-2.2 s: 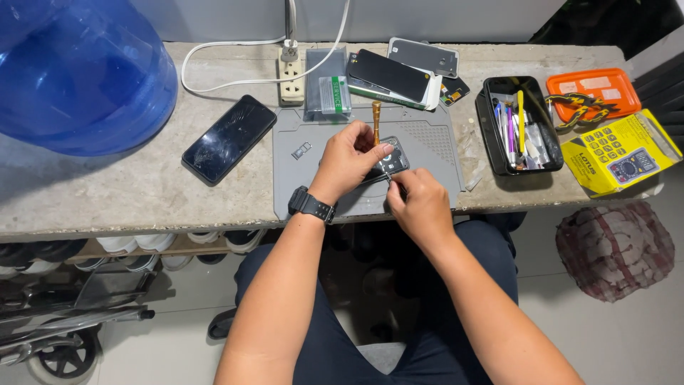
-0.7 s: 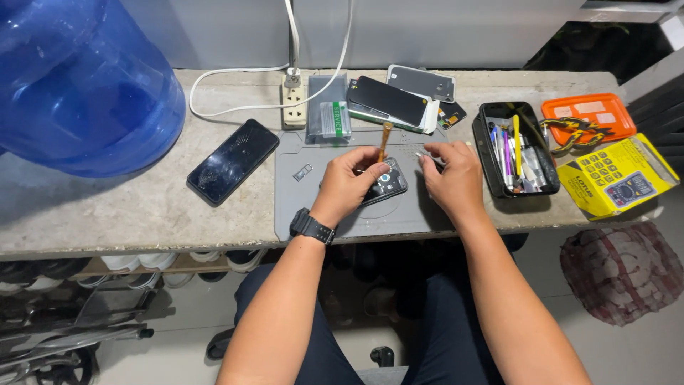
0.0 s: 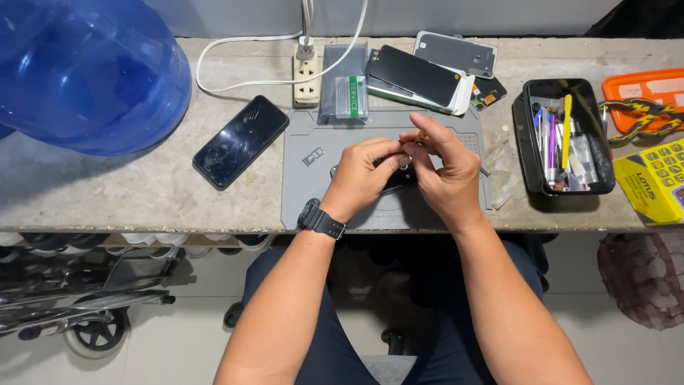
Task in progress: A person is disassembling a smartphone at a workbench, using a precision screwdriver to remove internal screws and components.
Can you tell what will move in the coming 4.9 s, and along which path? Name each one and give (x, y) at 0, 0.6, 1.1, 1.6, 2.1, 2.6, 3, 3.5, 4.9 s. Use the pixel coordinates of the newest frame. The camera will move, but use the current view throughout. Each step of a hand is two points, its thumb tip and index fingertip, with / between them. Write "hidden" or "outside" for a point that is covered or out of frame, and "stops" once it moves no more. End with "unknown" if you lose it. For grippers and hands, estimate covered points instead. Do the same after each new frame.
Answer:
gold precision screwdriver: (418, 141) (417, 140) (410, 142) (407, 142) (408, 140) (403, 147) (414, 137) (409, 138) (390, 136)
left hand: (408, 156)/(415, 147) (408, 155)/(414, 145) (401, 154)/(410, 155) (406, 156)/(405, 151) (411, 162)/(404, 155) (416, 162)/(399, 155) (407, 157)/(400, 151) (418, 162)/(407, 148) (409, 151)/(401, 144)
right hand: (410, 143)/(414, 116) (408, 141)/(412, 115) (401, 141)/(405, 114) (401, 142)/(397, 120) (407, 146)/(397, 120) (408, 147)/(394, 121) (407, 143)/(406, 111) (405, 143)/(404, 115) (444, 130)/(466, 87)

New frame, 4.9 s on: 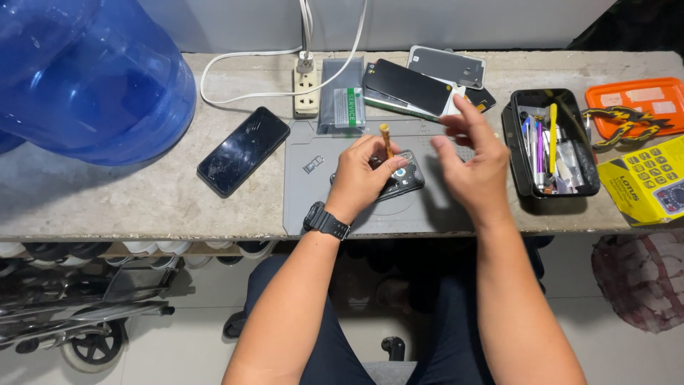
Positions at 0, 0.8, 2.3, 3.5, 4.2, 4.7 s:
gold precision screwdriver: (387, 143) (356, 135) (358, 136) (357, 134) (414, 130) (406, 132)
left hand: (404, 158)/(397, 151) (385, 137)/(376, 143) (385, 138)/(377, 143) (384, 138)/(378, 134) (407, 144)/(409, 136) (400, 145)/(405, 144)
right hand: (437, 137)/(456, 97) (413, 192)/(404, 180) (410, 185)/(400, 176) (451, 155)/(452, 144) (404, 135)/(404, 105) (401, 135)/(398, 108)

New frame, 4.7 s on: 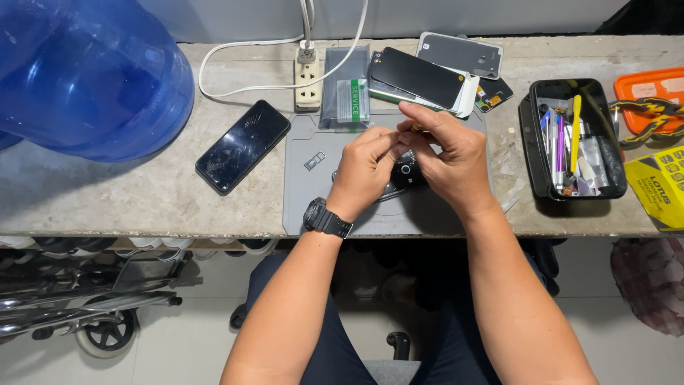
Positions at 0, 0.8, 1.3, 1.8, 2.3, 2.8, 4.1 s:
gold precision screwdriver: (413, 128) (406, 131) (400, 129) (403, 125) (397, 131) (406, 124) (412, 124)
left hand: (406, 143)/(412, 142) (402, 142)/(407, 144) (398, 146)/(397, 144) (401, 145)/(402, 138) (405, 152)/(394, 144) (407, 144)/(405, 136) (375, 144)/(387, 138)
right hand: (407, 132)/(404, 103) (402, 130)/(398, 104) (395, 132)/(382, 105) (401, 131)/(388, 93) (392, 135)/(385, 110) (400, 131)/(392, 97) (411, 125)/(413, 115)

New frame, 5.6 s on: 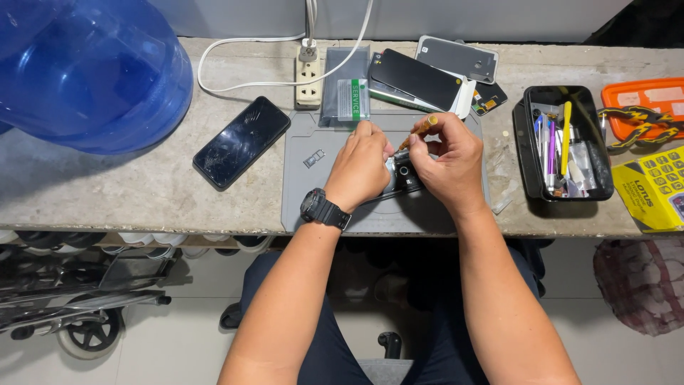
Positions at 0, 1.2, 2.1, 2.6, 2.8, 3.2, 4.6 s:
gold precision screwdriver: (417, 134) (413, 139) (409, 146) stops
right hand: (414, 133)/(418, 126) (415, 144)/(413, 106) (406, 150)/(400, 118) (407, 149)/(404, 117) (404, 150)/(404, 118) (406, 148)/(404, 119) (410, 150)/(410, 123)

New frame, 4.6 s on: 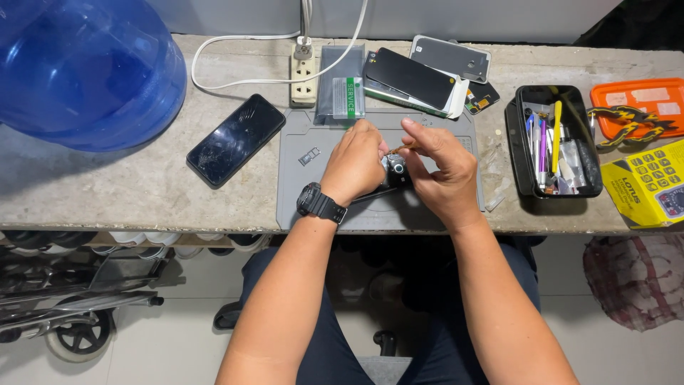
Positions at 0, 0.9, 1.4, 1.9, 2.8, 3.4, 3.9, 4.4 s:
gold precision screwdriver: (407, 145) (435, 135) (469, 124) (508, 117) (468, 122) (439, 151) (439, 156) (429, 162)
opened smartphone without back cover: (374, 176) (377, 176) (376, 175) (375, 178) (375, 174) (376, 176) (381, 169) (375, 128)
left hand: (378, 156)/(382, 159) (387, 156)/(389, 153) (392, 152)/(382, 157) (432, 117)/(419, 121) (389, 197)/(378, 168) (384, 203)/(378, 156) (386, 194)/(390, 150) (376, 138)/(359, 108)
right hand: (406, 147)/(406, 120) (435, 134)/(459, 95) (463, 125)/(503, 86) (499, 117)/(544, 84) (447, 130)/(483, 84) (427, 154)/(412, 133) (421, 165)/(411, 142) (397, 178)/(404, 146)

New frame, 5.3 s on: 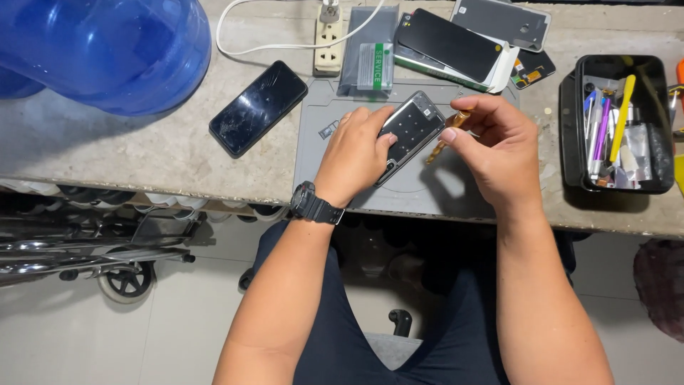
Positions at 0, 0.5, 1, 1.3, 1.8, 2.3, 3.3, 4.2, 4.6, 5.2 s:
gold precision screwdriver: (446, 137) (421, 145) (411, 148) (405, 146) (401, 147) (397, 148) (397, 143) (406, 142) stops
left hand: (391, 137)/(390, 110) (394, 134)/(400, 113) (392, 133)/(399, 114) (400, 166)/(411, 164) (412, 175)/(406, 159) (407, 171)/(393, 157) (411, 177)/(397, 152) (407, 170)/(406, 156) (404, 169)/(404, 158) (412, 167)/(394, 152)
right hand: (447, 130)/(459, 101) (423, 137)/(429, 116) (409, 138)/(412, 120) (389, 146)/(390, 131) (395, 150)/(382, 135) (389, 153)/(371, 139) (396, 146)/(386, 123) (394, 151)/(390, 113) (391, 152)/(387, 124) (392, 150)/(390, 124)

